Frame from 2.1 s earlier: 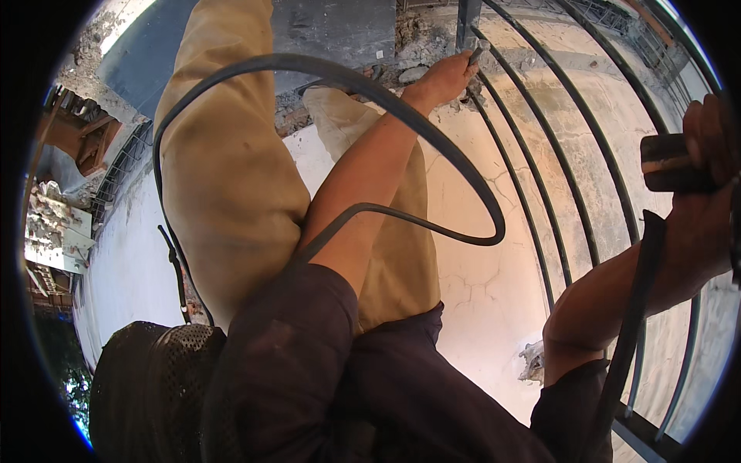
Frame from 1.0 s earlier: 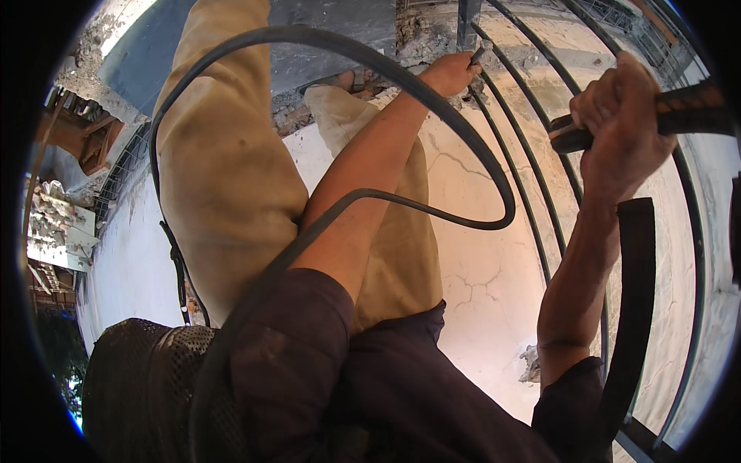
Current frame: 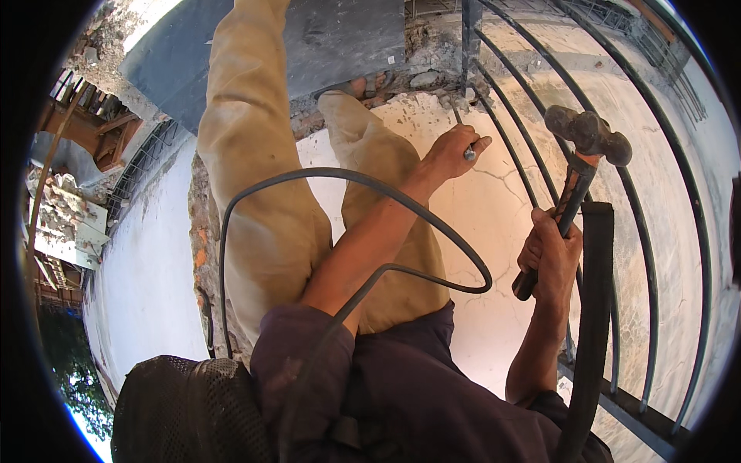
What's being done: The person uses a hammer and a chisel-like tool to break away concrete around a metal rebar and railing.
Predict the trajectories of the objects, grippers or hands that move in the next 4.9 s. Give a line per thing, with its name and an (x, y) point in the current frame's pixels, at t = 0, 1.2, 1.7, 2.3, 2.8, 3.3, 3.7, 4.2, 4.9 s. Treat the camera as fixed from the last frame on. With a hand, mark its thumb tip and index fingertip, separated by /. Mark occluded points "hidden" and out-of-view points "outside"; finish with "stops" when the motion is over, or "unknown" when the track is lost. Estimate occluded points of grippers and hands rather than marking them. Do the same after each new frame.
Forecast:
ball-peen hammer with black and orange handle: (574, 191) (610, 42) (623, 15) (596, 80) (586, 126) (535, 163) (533, 161) (528, 163) (619, 153)
steel chisel: (464, 137) (460, 46) (458, 42) (439, 36) (484, 74) (489, 104) (484, 108) (481, 105) (476, 104)
left hand: (488, 134)/(473, 141) (487, 46)/(452, 44) (477, 41)/(450, 51) (455, 29)/(435, 43) (508, 66)/(489, 80) (515, 97)/(505, 112) (514, 103)/(504, 108) (504, 109)/(502, 104) (493, 111)/(497, 103)
right hand: (539, 210)/(544, 225) (567, 47)/(565, 83) (550, 6)/(562, 51) (559, 72)/(568, 101) (554, 138)/(560, 165) (520, 175)/(529, 195) (535, 168)/(536, 193) (526, 174)/(531, 195) (574, 164)/(574, 194)

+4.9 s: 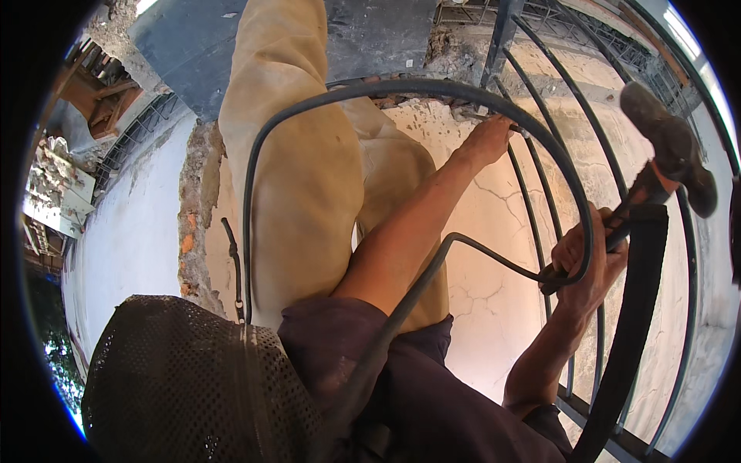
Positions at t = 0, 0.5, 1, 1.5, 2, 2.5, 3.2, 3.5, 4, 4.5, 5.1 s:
ball-peen hammer with black and orange handle: (633, 206) (606, 198) (585, 204) (550, 204) (547, 189) (544, 225) (536, 235) (555, 264) (524, 230) (548, 217) (608, 220)
steel chisel: (492, 123) (496, 126) (485, 127) (489, 125) (493, 124) (499, 135) (500, 121) (499, 148) (502, 142) (508, 133) (501, 124)
left hand: (508, 132)/(513, 125) (506, 134)/(512, 126) (493, 141)/(504, 121) (488, 145)/(500, 115) (511, 148)/(511, 120) (515, 130)/(497, 136) (531, 120)/(511, 128) (540, 163)/(519, 163) (532, 164)/(525, 162) (530, 149)/(531, 146) (527, 142)/(531, 137)
right hand: (591, 208)/(586, 236) (565, 207)/(567, 232) (551, 221)/(552, 242) (528, 218)/(529, 234) (527, 212)/(528, 227) (513, 240)/(519, 256) (504, 248)/(510, 267) (527, 270)/(528, 289) (511, 244)/(515, 265) (524, 231)/(530, 253) (579, 235)/(574, 254)

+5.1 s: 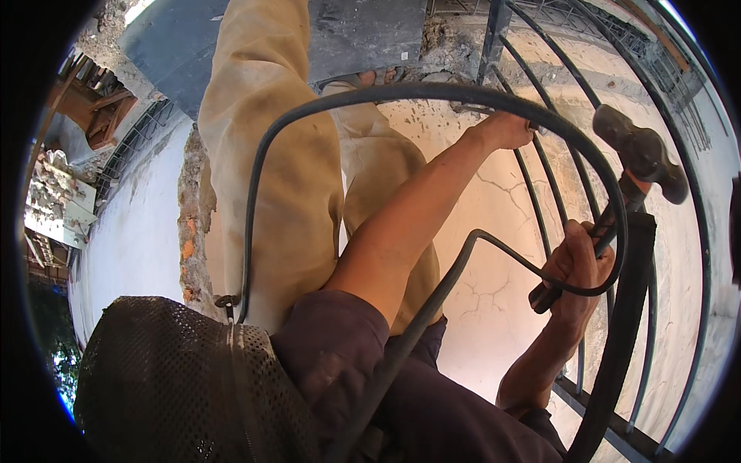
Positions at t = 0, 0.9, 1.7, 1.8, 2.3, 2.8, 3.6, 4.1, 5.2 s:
ball-peen hammer with black and orange handle: (615, 214) (547, 208) (571, 248) (569, 253) (591, 249) (649, 193) (657, 60) (678, 46) (631, 60)
steel chisel: (502, 118) (497, 122) (469, 167) (480, 144) (518, 142) (512, 124) (491, 52) stops
left hand: (529, 136)/(533, 130) (517, 137)/(524, 127) (500, 207)/(481, 203) (523, 171)/(498, 174) (561, 146)/(538, 157) (554, 106)/(537, 121) (520, 49)/(503, 63) (520, 52)/(497, 62) (513, 53)/(499, 68)
right hand: (586, 230)/(580, 250) (528, 218)/(532, 239) (537, 256)/(541, 278) (534, 266)/(538, 287) (564, 252)/(567, 275) (607, 197)/(612, 229) (617, 86)/(613, 106) (615, 8)/(635, 52) (588, 59)/(596, 91)

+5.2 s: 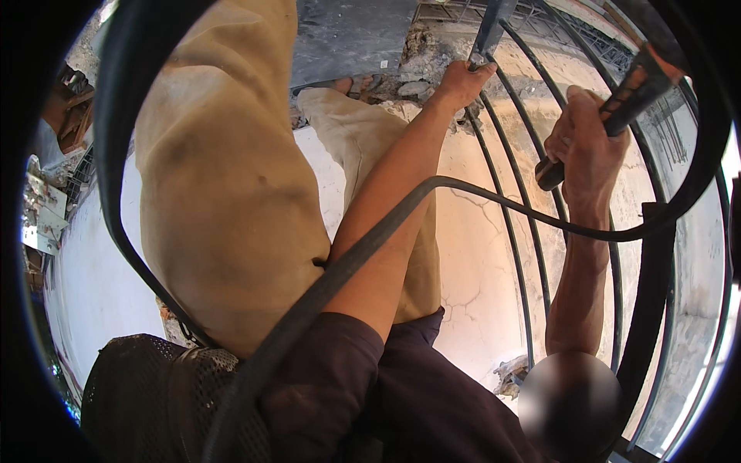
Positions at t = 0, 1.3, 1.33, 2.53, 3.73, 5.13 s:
ball-peen hammer with black and orange handle: (628, 102) (612, 196) (609, 192) (579, 108) (694, 137) (536, 223)
steel chisel: (472, 67) (458, 93) (457, 94) (469, 74) (477, 84) (436, 156)
left hand: (495, 66)/(479, 80) (494, 92)/(470, 92) (492, 88)/(466, 89) (491, 79)/(474, 81) (506, 91)/(481, 87) (468, 174)/(457, 177)
right hand: (581, 97)/(585, 131) (571, 212)/(577, 228) (563, 208)/(572, 227) (556, 116)/(564, 142) (604, 109)/(601, 146) (506, 242)/(517, 258)

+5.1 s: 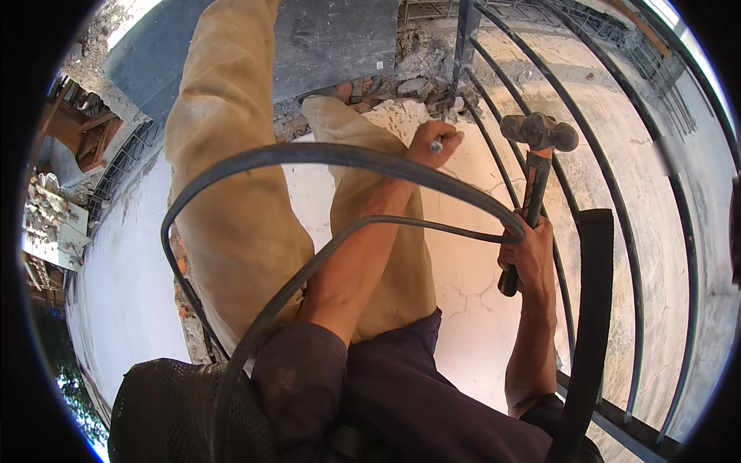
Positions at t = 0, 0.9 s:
ball-peen hammer with black and orange handle: (534, 191) (622, 138)
steel chisel: (434, 142) (460, 99)
left hand: (469, 157)/(458, 161) (498, 85)/(481, 84)
right hand: (504, 215)/(519, 230) (556, 155)/(567, 181)

